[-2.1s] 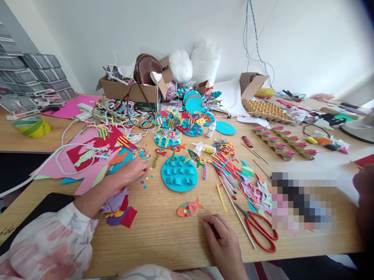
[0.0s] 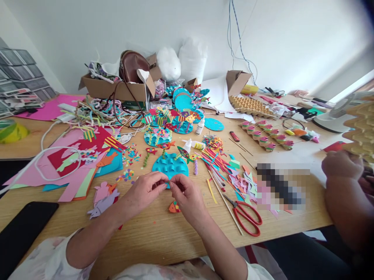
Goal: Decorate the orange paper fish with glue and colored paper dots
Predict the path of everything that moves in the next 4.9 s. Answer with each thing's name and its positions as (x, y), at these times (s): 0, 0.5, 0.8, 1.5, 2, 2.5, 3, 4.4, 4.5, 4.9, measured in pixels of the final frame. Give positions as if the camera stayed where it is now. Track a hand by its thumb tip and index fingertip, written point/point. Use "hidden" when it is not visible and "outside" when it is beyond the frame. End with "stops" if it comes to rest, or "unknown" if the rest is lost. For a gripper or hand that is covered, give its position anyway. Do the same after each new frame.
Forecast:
small blue paper dot: (169, 181) (173, 183) (172, 186) (175, 188) (179, 190) (184, 197) (176, 202) stops
left hand: (165, 184)/(169, 185) (167, 185)/(168, 190) (168, 186)/(170, 191) (172, 187)/(173, 193) (175, 190)/(177, 196) (171, 200)/(172, 206) (173, 200)/(174, 205) (171, 212)/(173, 215) stops
right hand: (171, 183)/(169, 188) (174, 185)/(172, 189) (174, 188)/(173, 192) (178, 190)/(175, 194) (183, 193)/(180, 196) (188, 198)/(183, 201) (180, 200)/(176, 203) (184, 199)/(181, 202) stops

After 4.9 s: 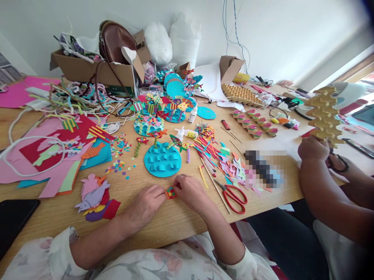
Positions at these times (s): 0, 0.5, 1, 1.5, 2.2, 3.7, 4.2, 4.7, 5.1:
left hand: (164, 200)/(167, 202) (165, 199)/(167, 203) (164, 200)/(166, 202) (164, 200)/(166, 202) (165, 200)/(166, 203) (171, 185)/(175, 187) (110, 159)/(116, 160) (114, 166)/(120, 165) (112, 165)/(115, 165)
right hand: (177, 186)/(175, 188) (178, 186)/(175, 187) (177, 187)/(173, 190) (177, 185)/(172, 188) (177, 186)/(172, 190) (192, 186)/(186, 188) (198, 192)/(194, 194) (196, 194)/(193, 196) (195, 194)/(192, 196)

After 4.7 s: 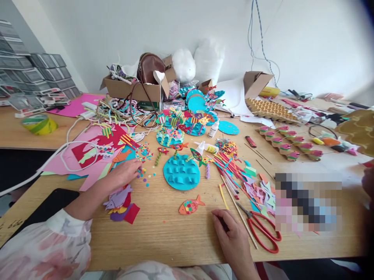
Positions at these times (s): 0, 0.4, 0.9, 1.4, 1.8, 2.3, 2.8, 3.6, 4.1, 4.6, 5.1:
small red paper dot: hidden hidden hidden hidden hidden hidden hidden hidden hidden (136, 164) (168, 186)
left hand: (137, 172)/(141, 171) (136, 171)/(138, 170) (131, 166)/(134, 166) (133, 165)/(134, 167) (139, 168)/(140, 169) (136, 170)/(136, 172) (134, 169)/(135, 172) (136, 168)/(137, 171) (136, 166)/(135, 167) (139, 165)/(136, 166) (169, 187)/(166, 186)
right hand: (216, 215)/(211, 217) (215, 215)/(211, 217) (215, 216)/(211, 217) (215, 216)/(210, 217) (221, 218)/(215, 218) (218, 219)/(213, 219) (217, 219)/(212, 219) (218, 219)/(212, 220) (217, 219)/(212, 219) (214, 217)/(211, 218) (175, 192)/(170, 195)

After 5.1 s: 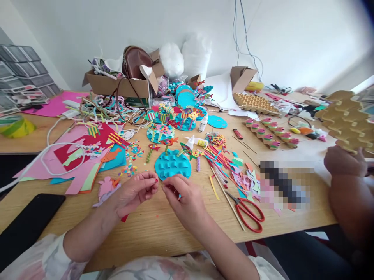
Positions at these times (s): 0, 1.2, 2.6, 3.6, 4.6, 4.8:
small red paper dot: (158, 181) (168, 182) (177, 188) (184, 201) (183, 202) hidden
left hand: (159, 182)/(157, 181) (168, 185)/(172, 186) (175, 190)/(176, 194) (174, 209)/(177, 209) (174, 211)/(179, 208) (174, 210)/(180, 207)
right hand: (165, 186)/(160, 189) (170, 183)/(168, 187) (181, 190)/(178, 195) (188, 204)/(184, 207) stops

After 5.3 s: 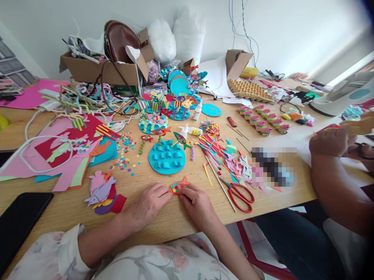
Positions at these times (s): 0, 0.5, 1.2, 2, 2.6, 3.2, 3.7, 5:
left hand: (169, 200)/(175, 196) (169, 199)/(174, 197) (169, 199)/(172, 199) (167, 200)/(170, 200) (168, 200)/(172, 198) (163, 192)/(162, 199) (162, 191)/(171, 195) (138, 174)/(144, 173)
right hand: (182, 194)/(175, 197) (182, 194)/(174, 195) (183, 193)/(175, 195) (185, 190)/(179, 191) (187, 192)/(181, 195) (189, 193)/(185, 191) (216, 186)/(210, 186) (241, 200)/(240, 199)

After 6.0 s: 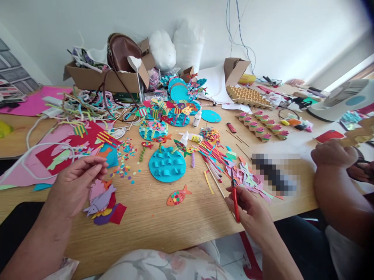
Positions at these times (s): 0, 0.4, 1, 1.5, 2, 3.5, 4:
red-handled scissors: (235, 199) (226, 204) (214, 208) (226, 204) (237, 205) (234, 201) (236, 201)
left hand: (105, 168)/(104, 161) (100, 165)/(100, 159) (123, 174)/(126, 174) (125, 172)/(126, 172) (120, 169)/(124, 171) (122, 165)/(126, 167) (128, 166)/(130, 169)
right hand: (226, 200)/(225, 194) (217, 202)/(215, 196) (209, 203)/(207, 202) (222, 199)/(221, 199) (233, 201)/(234, 200) (234, 197)/(235, 198) (205, 213)/(200, 216)

